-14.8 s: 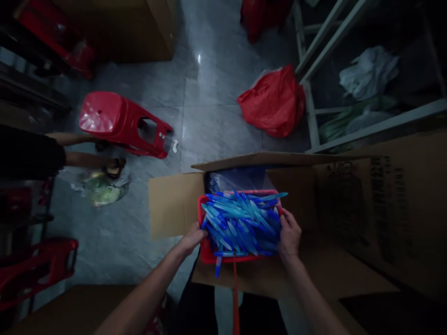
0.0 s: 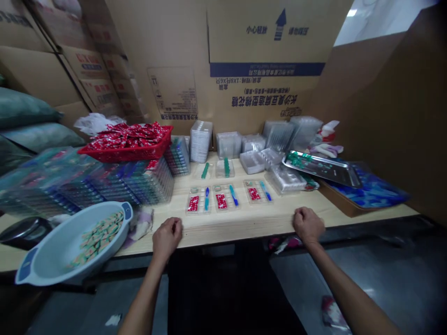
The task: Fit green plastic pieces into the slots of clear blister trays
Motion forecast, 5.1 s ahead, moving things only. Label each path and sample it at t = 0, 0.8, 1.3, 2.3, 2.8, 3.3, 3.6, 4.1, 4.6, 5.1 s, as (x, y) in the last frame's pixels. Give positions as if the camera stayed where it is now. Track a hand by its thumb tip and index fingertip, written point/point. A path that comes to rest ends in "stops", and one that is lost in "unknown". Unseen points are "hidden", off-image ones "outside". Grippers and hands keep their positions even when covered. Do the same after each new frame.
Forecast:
clear blister lid with green pieces: (226, 167) (226, 167) (226, 167) (226, 166) (225, 171) (203, 188) (204, 204) (192, 198) stops
left hand: (179, 223)/(180, 223) (184, 224)/(181, 225) (181, 226)/(182, 226) (193, 225)/(192, 212) (200, 190)/(205, 179) (198, 184)/(192, 174) (195, 203)/(187, 194) (201, 205)/(197, 195) (198, 194)/(199, 189) (217, 180)/(219, 174)
right hand: (301, 213)/(297, 214) (303, 215)/(302, 215) (301, 217)/(299, 214) (217, 173)/(220, 169) (234, 165)/(233, 167) (231, 178)/(227, 172) (218, 210)/(210, 204) (232, 182)/(231, 178) (229, 176)/(233, 171) (235, 169)/(239, 162)

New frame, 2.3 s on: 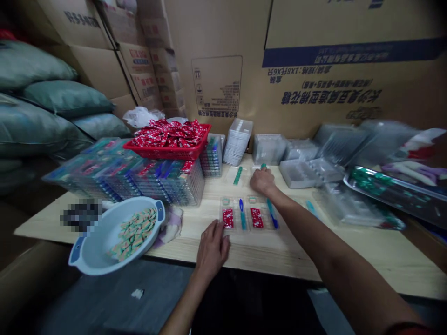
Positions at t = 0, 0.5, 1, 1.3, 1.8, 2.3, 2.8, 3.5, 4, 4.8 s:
clear blister lid with green pieces: (263, 170) (264, 178) (238, 196) (236, 213) (223, 203) stops
clear blister lid with green pieces: hidden hidden (270, 181) (270, 181) (269, 179) (265, 176) (272, 173) (268, 161) (274, 178) (262, 204)
left hand: (225, 238)/(225, 222) (239, 202)/(246, 190) (236, 193)/(229, 179) (228, 212)/(219, 199) (234, 215)/(230, 202) (233, 204)/(234, 196) (255, 189)/(259, 182) (264, 176)/(270, 170) (265, 175)/(260, 169) (277, 215)/(270, 200)
right hand: (254, 179)/(257, 174) (281, 175)/(277, 177) (280, 195)/(274, 185) (256, 227)/(245, 217) (274, 193)/(270, 187) (268, 184)/(272, 179) (277, 178)/(281, 170) (276, 160)/(277, 156) (292, 180)/(283, 171) (276, 200)/(273, 196)

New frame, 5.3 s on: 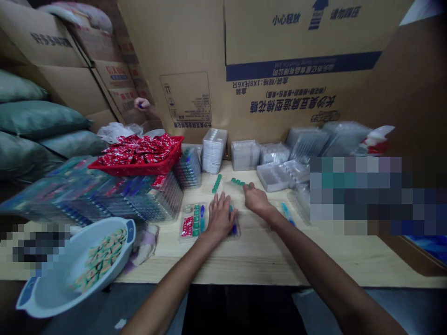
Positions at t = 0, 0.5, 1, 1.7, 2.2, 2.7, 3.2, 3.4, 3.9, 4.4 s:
clear blister tray with red packet and blue piece: (193, 221) (193, 221) (193, 221) (193, 221) (193, 221) (190, 227) (195, 216) (191, 216) (189, 205) (192, 199)
clear blister tray with red packet and blue piece: (227, 221) (227, 221) (227, 221) (227, 221) (213, 230) (174, 227) (184, 215) (181, 213) (177, 204) (196, 194)
clear blister tray with red packet and blue piece: (281, 214) (281, 214) (282, 213) (241, 214) (224, 219) (186, 221) (193, 210) (189, 209) (186, 199) (193, 194)
clear blister lid with green pieces: (196, 220) (196, 220) (196, 220) (196, 220) (196, 220) (192, 226) (198, 215) (193, 213) (191, 203) (195, 198)
clear blister lid with green pieces: (229, 216) (225, 216) (225, 216) (225, 216) (230, 222) (192, 222) (198, 212) (193, 211) (191, 200) (195, 196)
clear blister lid with green pieces: (239, 182) (271, 193) (283, 212) (245, 213) (229, 216) (190, 220) (197, 210) (192, 207) (190, 196) (195, 191)
clear blister lid with green pieces: (217, 183) (217, 183) (217, 183) (217, 183) (217, 183) (217, 183) (217, 183) (217, 183) (229, 189) (243, 186)
left hand: (235, 210)/(231, 197) (259, 190)/(260, 186) (272, 209)/(268, 203) (235, 214)/(232, 200) (221, 221)/(214, 209) (178, 224)/(174, 214) (186, 219)/(178, 212) (198, 227)/(191, 211) (193, 218)/(196, 205) (200, 209)/(199, 199)
right hand: (250, 196)/(245, 190) (291, 180)/(287, 172) (292, 211)/(287, 201) (253, 216)/(250, 202) (237, 221)/(238, 208) (196, 221)/(201, 207) (203, 214)/(208, 202) (206, 206)/(207, 194) (235, 207)/(232, 205) (251, 208)/(246, 202)

